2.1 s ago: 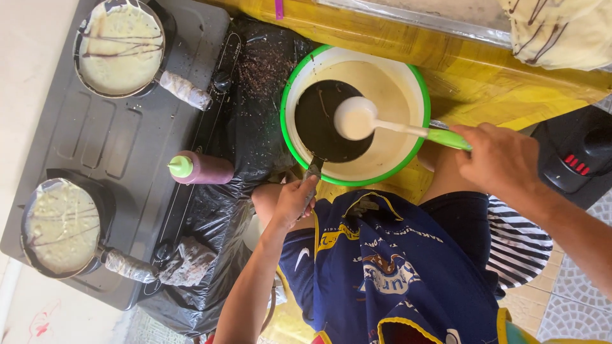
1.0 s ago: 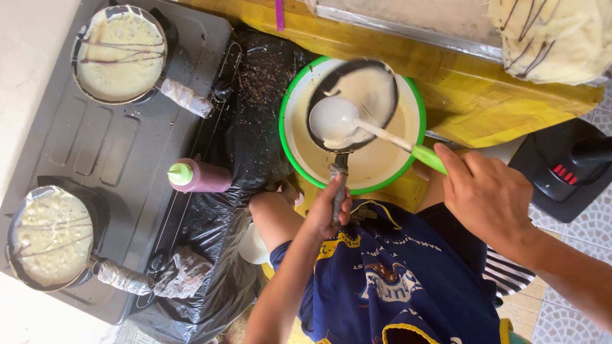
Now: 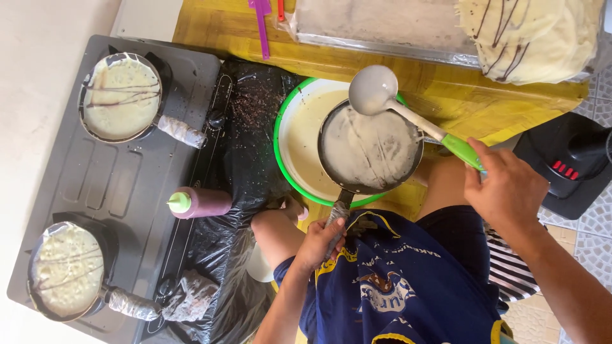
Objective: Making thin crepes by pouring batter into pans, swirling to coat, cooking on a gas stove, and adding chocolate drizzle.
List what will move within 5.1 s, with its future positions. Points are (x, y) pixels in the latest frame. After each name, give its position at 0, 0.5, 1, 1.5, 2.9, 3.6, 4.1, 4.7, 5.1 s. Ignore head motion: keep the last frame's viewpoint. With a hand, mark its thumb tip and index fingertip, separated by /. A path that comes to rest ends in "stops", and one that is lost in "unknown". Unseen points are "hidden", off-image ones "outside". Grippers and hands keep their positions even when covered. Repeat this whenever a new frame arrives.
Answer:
small black frying pan with wrapped handle: (370, 145) (329, 136) (335, 152) (316, 167) (121, 104) stops
small black frying pan with wrapped handle: (121, 97) (121, 97) (121, 97) (121, 97) outside outside (165, 197) (175, 251) (334, 183)
white ladle with green handle: (421, 122) (395, 170) (388, 179) hidden (403, 183) stops
chocolate squeeze bottle with green cap: (201, 203) (201, 203) (201, 203) (201, 203) (201, 203) (201, 203) (214, 197) (232, 190) (378, 185)
thin crepe with chocolate lines: (121, 98) (121, 98) (121, 98) (121, 98) (519, 9) (514, 38) stops
thin crepe with chocolate lines: (370, 146) (351, 149) (335, 152) (311, 169) (121, 104) stops
left hand: (342, 218)/(342, 236) (300, 215)/(281, 225) (304, 215)/(291, 225) (330, 222)/(330, 237) (307, 197)/(335, 210) (346, 177)/(354, 178) (272, 257)/(264, 249) (243, 318)/(256, 322) (336, 257)/(333, 269)
right hand: (473, 166)/(472, 140) (434, 190)/(424, 172) (410, 194)/(408, 190) (298, 155)/(286, 134) (548, 108)/(566, 85) (500, 86)/(507, 69) (265, 204)/(283, 237) (224, 201)/(230, 165) (359, 208)/(361, 170)

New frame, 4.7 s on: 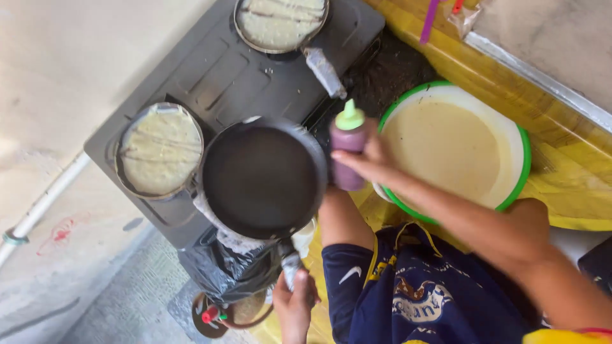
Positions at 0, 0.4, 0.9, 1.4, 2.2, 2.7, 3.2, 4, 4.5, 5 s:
small black frying pan with wrapped handle: (263, 179) (438, 190) (452, 187) (175, 182) (417, 167) (437, 148) (424, 140) (487, 162) (510, 172) (480, 147)
white ladle with green handle: (493, 221) (493, 221) (493, 221) (493, 221) (495, 185) (519, 184) (520, 147) (526, 174) (557, 173) (532, 202)
chocolate squeeze bottle with green cap: (349, 148) (497, 213) (558, 254) (320, 150) (314, 149) stops
left hand: (302, 271)/(308, 280) (402, 258)/(393, 268) (413, 255)/(401, 267) (264, 278)/(273, 282) (379, 230)/(368, 247) (389, 194)/(369, 210) (379, 190)/(378, 209) (428, 197)/(423, 216) (437, 227)/(418, 235) (406, 200)/(382, 207)
right hand: (335, 155)/(355, 124) (464, 225)/(476, 190) (508, 256)/(531, 227) (310, 171)/(319, 133) (519, 204)/(516, 202) (570, 220)/(567, 196) (566, 194)/(564, 169) (564, 223)/(571, 197) (592, 231)/(600, 202) (571, 244)/(559, 221)

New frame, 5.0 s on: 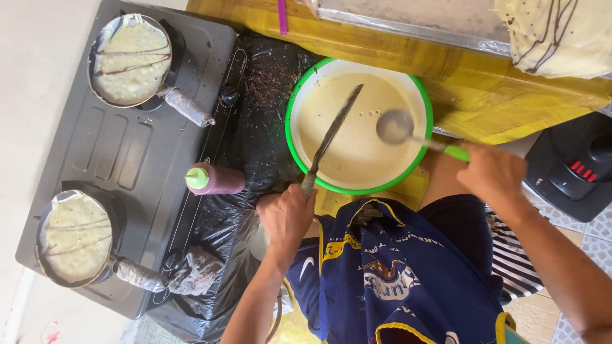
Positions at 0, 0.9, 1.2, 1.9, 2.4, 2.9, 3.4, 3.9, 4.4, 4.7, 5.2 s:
small black frying pan with wrapped handle: (339, 122) (342, 130) (339, 129) (143, 142) (76, 235) (72, 237) stops
small black frying pan with wrapped handle: (75, 238) (75, 238) (75, 238) outside (277, 122) outside outside (213, 146) (111, 297) (247, 193) (345, 166)
white ladle with green handle: (428, 143) (406, 167) (414, 174) stops
chocolate squeeze bottle with green cap: (216, 180) (216, 180) (216, 180) (216, 180) (216, 180) (216, 180) (216, 180) (209, 176) (203, 172) (310, 187) (414, 185)
thin crepe with chocolate lines: (76, 238) (76, 238) (76, 238) outside (273, 124) outside (543, 37) stops
left hand: (316, 189)/(296, 205) (318, 195)/(308, 201) (330, 201)/(330, 204) (209, 228)/(222, 225) (121, 281)/(141, 258) (271, 238)/(290, 249) (285, 232)/(301, 243) (334, 218)/(324, 205) (224, 320)/(235, 319) (288, 268)/(287, 286) (350, 239)/(340, 253)
right hand: (472, 168)/(460, 150) (427, 178)/(420, 167) (316, 212)/(307, 198) (62, 281)/(68, 289) (377, 182)/(347, 175) (570, 113)/(607, 73) (584, 94)/outside (329, 202)/(302, 211) (198, 194)/(205, 156) (296, 211)/(306, 168) (394, 209)/(391, 158)

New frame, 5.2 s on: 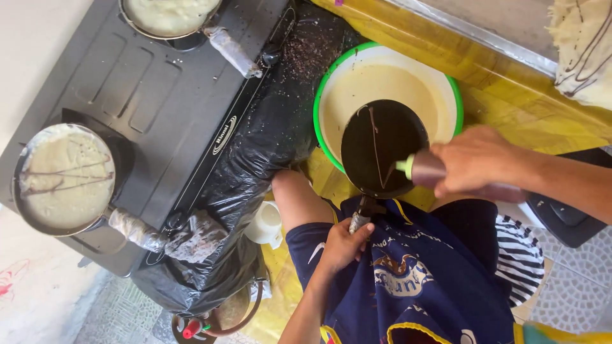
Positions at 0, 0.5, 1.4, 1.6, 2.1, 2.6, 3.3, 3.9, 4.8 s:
small black frying pan with wrapped handle: (384, 149) (302, 118) (350, 130) (361, 131) (372, 116) (354, 102) (390, 88) (431, 131) (424, 113)
white ladle with green handle: (440, 172) (440, 172) (431, 168) (438, 147) (455, 140) (444, 97) (451, 121) (464, 122) (453, 123)
chocolate squeeze bottle with green cap: (459, 177) (403, 106) (244, 133) stops
left hand: (373, 224)/(359, 237) (327, 220)/(317, 230) (336, 210)/(319, 222) (335, 201)/(317, 217) (337, 171)/(322, 193) (328, 159)/(329, 180) (372, 175)/(380, 191) (384, 195)/(370, 211) (383, 193)/(374, 207)
right hand: (432, 198)/(433, 149) (381, 120)/(397, 75) (442, 177)/(446, 185) (482, 171)/(459, 167) (507, 165)/(501, 143) (502, 129)/(485, 118) (529, 157)/(505, 144) (505, 169)/(503, 141) (495, 171)/(499, 144)

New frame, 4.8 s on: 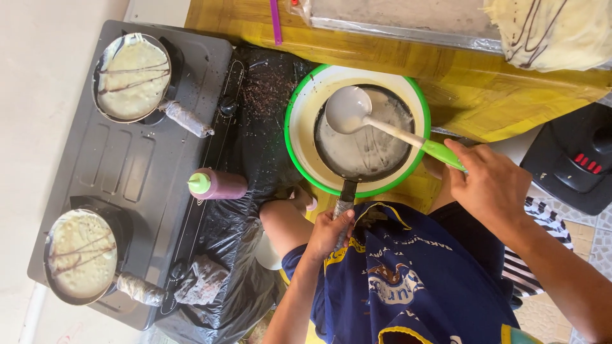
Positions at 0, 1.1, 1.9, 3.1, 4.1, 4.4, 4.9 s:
small black frying pan with wrapped handle: (133, 77) (133, 77) (135, 79) outside outside (247, 112) (174, 241)
small black frying pan with wrapped handle: (364, 133) (345, 136) (300, 113) (134, 83) stops
white ladle with green handle: (397, 133) (399, 168) hidden (415, 174) stops
thin crepe with chocolate lines: (133, 78) (133, 78) (132, 79) outside (542, 7) stops
left hand: (353, 211)/(350, 225) (316, 208)/(302, 216) (313, 189)/(324, 206) (301, 179)/(334, 189) (361, 169)/(374, 172) (363, 197)/(353, 187) (247, 301)/(254, 308)
right hand: (455, 167)/(450, 141) (426, 179)/(416, 176) (162, 121)/(168, 128) (561, 129)/(596, 86) (468, 90)/(487, 73) (357, 180)/(328, 199) (215, 198)/(212, 168)

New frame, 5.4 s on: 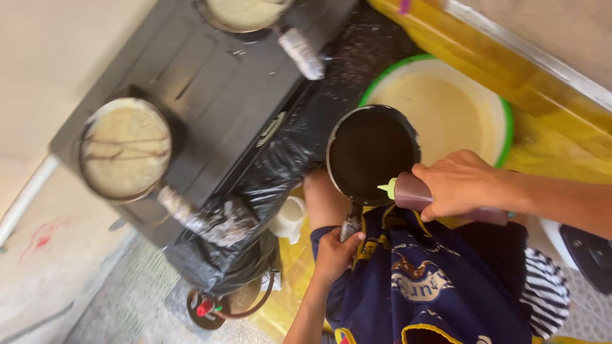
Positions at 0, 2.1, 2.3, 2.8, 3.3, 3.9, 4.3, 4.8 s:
small black frying pan with wrapped handle: (373, 155) (366, 88) (449, 121) (585, 270) outside outside (395, 128) (372, 141)
chocolate squeeze bottle with green cap: (442, 198) (297, 119) stops
small red spatula: hidden outside (595, 91) outside outside outside (515, 90) outside
left hand: (363, 232)/(351, 247) (368, 177)/(365, 200) (412, 194)/(404, 209) (520, 269)/(495, 271) (543, 288)/(512, 288) (553, 286)/(528, 286) (382, 225)/(373, 242) (365, 228)/(360, 247)
right hand: (423, 220)/(429, 182) outside (595, 127)/(597, 112) outside (580, 309)/(586, 297) outside (499, 126)/(488, 112) (444, 88)/(445, 91)

